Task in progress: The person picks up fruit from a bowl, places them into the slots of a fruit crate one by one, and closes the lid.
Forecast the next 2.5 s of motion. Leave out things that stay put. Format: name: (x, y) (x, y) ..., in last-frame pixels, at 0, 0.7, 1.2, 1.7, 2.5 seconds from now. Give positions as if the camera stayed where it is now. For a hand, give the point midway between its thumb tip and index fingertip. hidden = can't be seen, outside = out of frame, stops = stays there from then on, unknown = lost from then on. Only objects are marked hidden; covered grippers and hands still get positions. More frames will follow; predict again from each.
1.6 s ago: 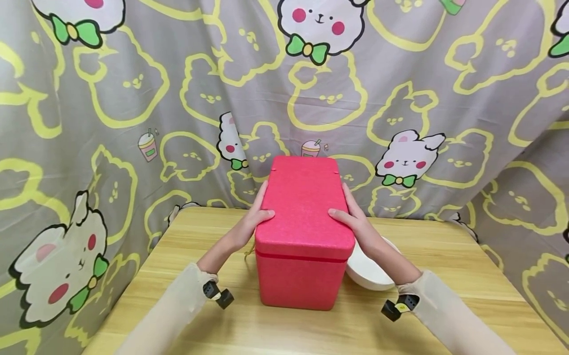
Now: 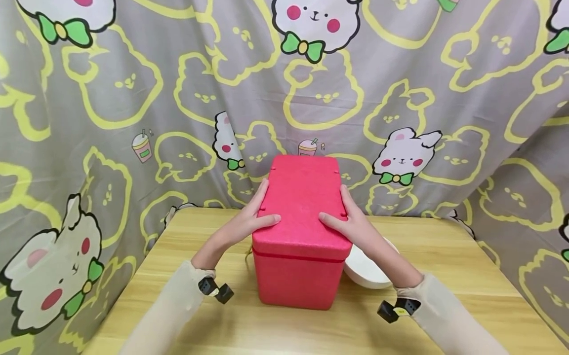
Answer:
left hand: (273, 196) (272, 198) (272, 199) (278, 203) (284, 187)
right hand: (334, 198) (333, 199) (330, 209) (327, 209) (319, 189)

